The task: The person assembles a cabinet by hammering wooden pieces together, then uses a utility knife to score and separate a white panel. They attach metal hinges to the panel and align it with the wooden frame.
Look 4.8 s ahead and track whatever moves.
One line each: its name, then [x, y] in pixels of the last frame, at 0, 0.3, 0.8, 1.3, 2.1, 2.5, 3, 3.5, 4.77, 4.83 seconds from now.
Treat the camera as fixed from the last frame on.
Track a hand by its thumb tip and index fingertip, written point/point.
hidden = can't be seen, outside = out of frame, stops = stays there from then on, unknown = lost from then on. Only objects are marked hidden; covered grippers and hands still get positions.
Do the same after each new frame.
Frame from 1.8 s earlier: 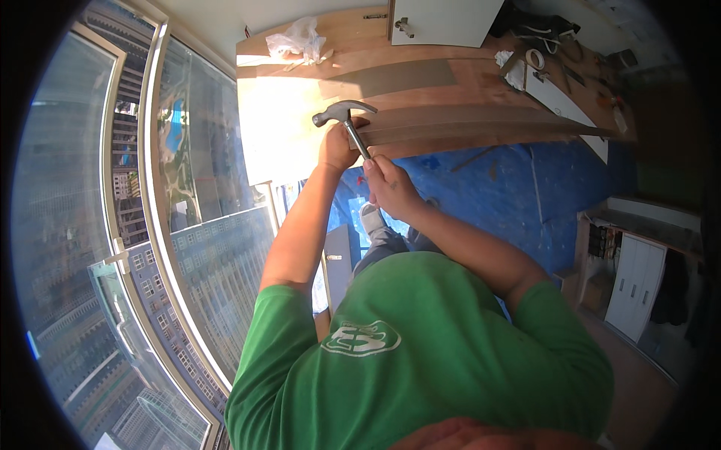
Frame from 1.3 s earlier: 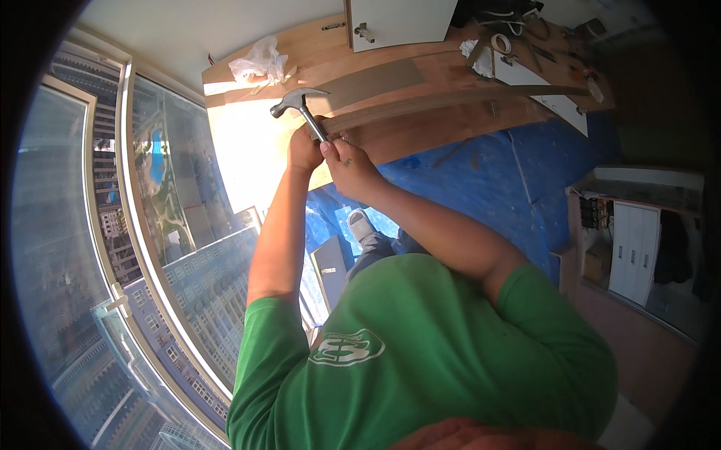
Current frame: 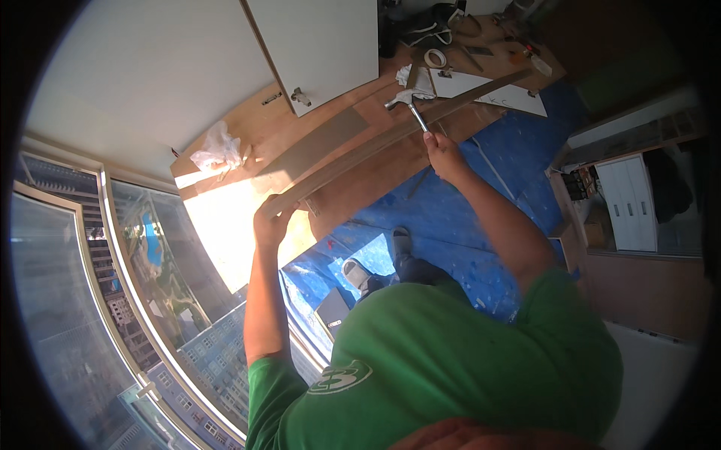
claw hammer: [420, 119] [474, 92] [507, 73] [471, 85] [276, 191] [270, 198] [293, 182] stops
wood-grain cabinet door with hinges: [397, 135] [395, 129] [398, 117] [386, 128] [397, 128] [395, 131] stops
left hand: [295, 203]/[288, 199] [292, 195]/[286, 188] [283, 192]/[275, 184] [286, 193]/[274, 188] [295, 189]/[287, 181] [307, 185]/[295, 175] [308, 181]/[296, 172] [310, 180]/[299, 173] [307, 186]/[296, 176] [307, 186]/[296, 176]
right hand: [418, 132]/[423, 152] [478, 101]/[474, 117] [508, 77]/[505, 92] [474, 93]/[477, 113] [281, 199]/[295, 219] [286, 214]/[298, 218] [313, 203]/[324, 199] [309, 198]/[323, 195] [307, 197]/[320, 207] [306, 194]/[318, 208]

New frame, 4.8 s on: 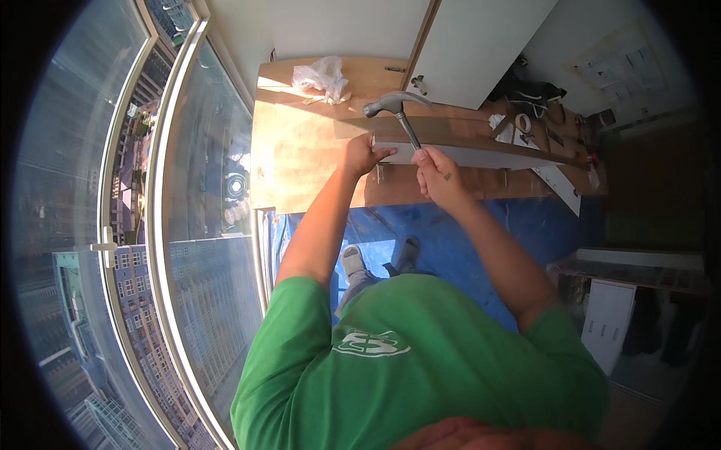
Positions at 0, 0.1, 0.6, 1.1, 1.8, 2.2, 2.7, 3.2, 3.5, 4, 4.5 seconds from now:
claw hammer: [410, 133] [410, 135] [474, 153] [388, 143] [437, 147] [359, 133] [431, 142] [530, 156] [442, 141] [386, 136] [498, 162]
left hand: [395, 151]/[387, 138] [396, 151]/[387, 139] [393, 153]/[383, 142] [387, 155]/[380, 144] [394, 153]/[382, 141] [391, 155]/[381, 148] [384, 152]/[371, 139] [387, 149]/[374, 138] [385, 152]/[370, 142] [372, 152]/[364, 142] [385, 158]/[372, 149]
right hand: [418, 154]/[418, 170] [417, 152]/[415, 169] [469, 163]/[463, 175] [389, 156]/[384, 170] [431, 159]/[422, 176] [371, 150]/[366, 162] [432, 158]/[430, 170] [523, 163]/[514, 175] [442, 155]/[433, 170] [392, 153]/[386, 161] [496, 174]/[492, 184]

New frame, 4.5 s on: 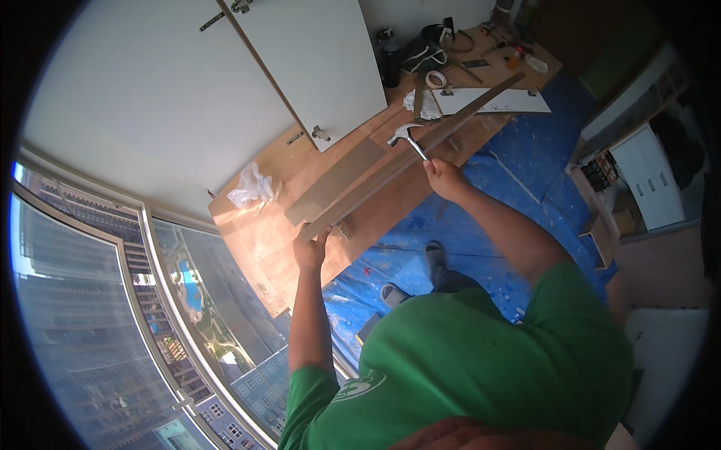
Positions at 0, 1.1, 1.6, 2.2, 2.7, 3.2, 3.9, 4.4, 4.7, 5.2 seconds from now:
claw hammer: [418, 150] [437, 152] [455, 143] [497, 117] [553, 126] [495, 112] [489, 115] [444, 156] [467, 131] [424, 176]
wood-grain cabinet door with hinges: [411, 155] [434, 161] [439, 158] [445, 150] [446, 150] [447, 151] [444, 152] [445, 153] [432, 158] [416, 180]
left hand: [330, 226]/[317, 225] [375, 274]/[362, 268] [405, 188]/[396, 187] [407, 190]/[401, 189] [406, 189]/[400, 187] [408, 191]/[402, 187] [410, 190]/[404, 190] [414, 190]/[404, 187] [384, 226]/[376, 202] [329, 262]/[334, 240]
right hand: [424, 161]/[430, 171] [446, 163]/[447, 174] [463, 154]/[466, 168] [501, 126]/[502, 142] [547, 131]/[537, 137] [501, 122]/[499, 138] [494, 125]/[492, 142] [455, 166]/[455, 181] [474, 141]/[473, 160] [428, 190]/[428, 206]

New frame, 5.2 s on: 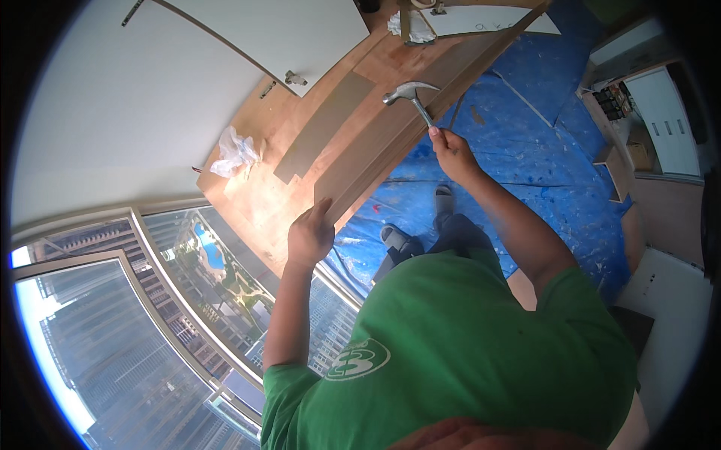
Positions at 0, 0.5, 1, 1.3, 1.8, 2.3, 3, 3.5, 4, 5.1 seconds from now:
claw hammer: [424, 112] [437, 94] [399, 145] [345, 204] [326, 233] [370, 174] [404, 137] [401, 149] [505, 39] [556, 51]
wood-grain cabinet door with hinges: [415, 117] [411, 117] [410, 117] [411, 120] [408, 115] [405, 123] [407, 123] [419, 110] [407, 103] [407, 136]
left hand: [327, 225]/[328, 199] [329, 224]/[327, 199] [338, 210]/[336, 185] [340, 211]/[337, 186] [346, 211]/[340, 183] [349, 206]/[339, 181] [342, 206]/[337, 183] [332, 206]/[330, 187] [321, 209]/[303, 193] [342, 216]/[328, 229]
right hand: [430, 129]/[433, 146] [441, 110]/[442, 131] [405, 162]/[411, 180] [356, 217]/[368, 226] [339, 240]/[354, 246] [381, 189]/[395, 208] [414, 151]/[424, 174] [417, 154]/[428, 174] [506, 50]/[506, 72] [551, 63]/[552, 67]

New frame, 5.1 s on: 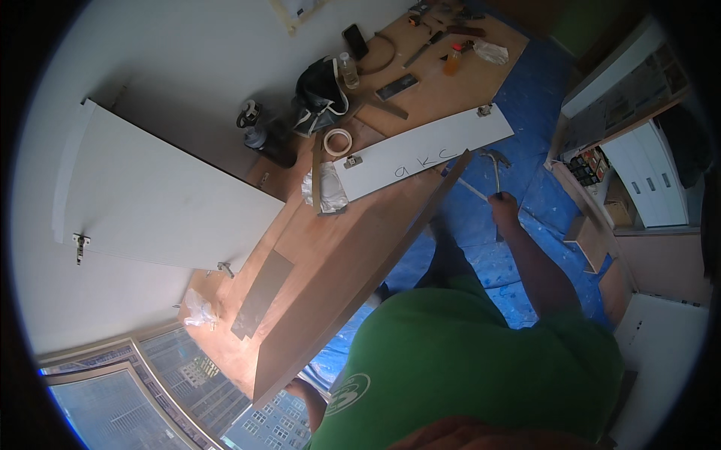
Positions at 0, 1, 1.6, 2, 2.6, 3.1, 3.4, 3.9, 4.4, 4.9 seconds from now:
claw hammer: [498, 180] [451, 93] [447, 93] [441, 90] [451, 91] stops
wood-grain cabinet door with hinges: [344, 281] [343, 301] [337, 303] [337, 303] [337, 303] [317, 324] [320, 339] [282, 344] [279, 342] [268, 330]
left hand: [281, 373]/[275, 376] [348, 361]/[352, 336] [412, 300]/[413, 298] [449, 262]/[456, 255] [230, 379]/[240, 385] [265, 367]/[271, 374] [269, 383]/[276, 387] [249, 399]/[252, 395] [241, 399]/[248, 392] [233, 399]/[234, 389]
right hand: [489, 197]/[490, 202] [459, 97]/[459, 97] [458, 95]/[458, 93] [445, 95]/[451, 99] [385, 170]/[398, 169] [374, 222]/[388, 221] [376, 227]/[395, 220] [326, 224]/[339, 206] [320, 220]/[341, 188] [312, 223]/[318, 213]

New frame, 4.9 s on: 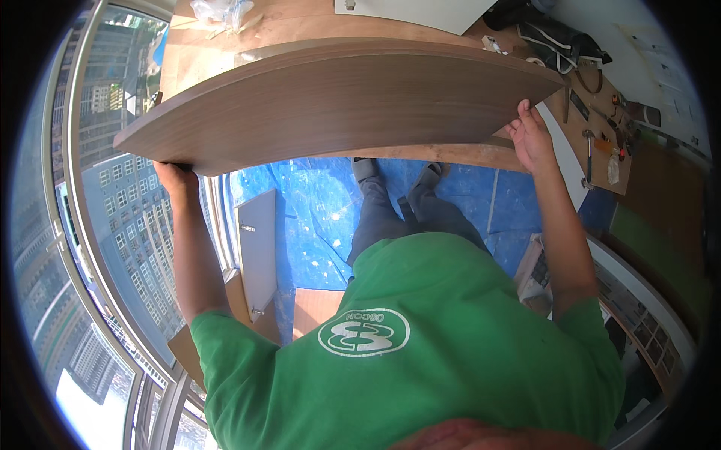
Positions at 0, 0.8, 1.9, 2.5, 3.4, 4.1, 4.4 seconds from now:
wood-grain cabinet door with hinges: [355, 101] [345, 123] [358, 118] [425, 127] [374, 131] [337, 142] [344, 135]
left hand: [151, 147]/[162, 131] [158, 145]/[171, 148] [408, 172]/[400, 174] [384, 65]/[362, 84] [295, 73]/[272, 89] [251, 101]/[238, 115] [255, 90]/[248, 103]
right hand: [525, 99]/[514, 93] [478, 138]/[478, 118] [445, 129]/[449, 111] [473, 137]/[472, 125] [603, 157]/[607, 153] [618, 169]/[615, 167] [597, 93]/[609, 90]

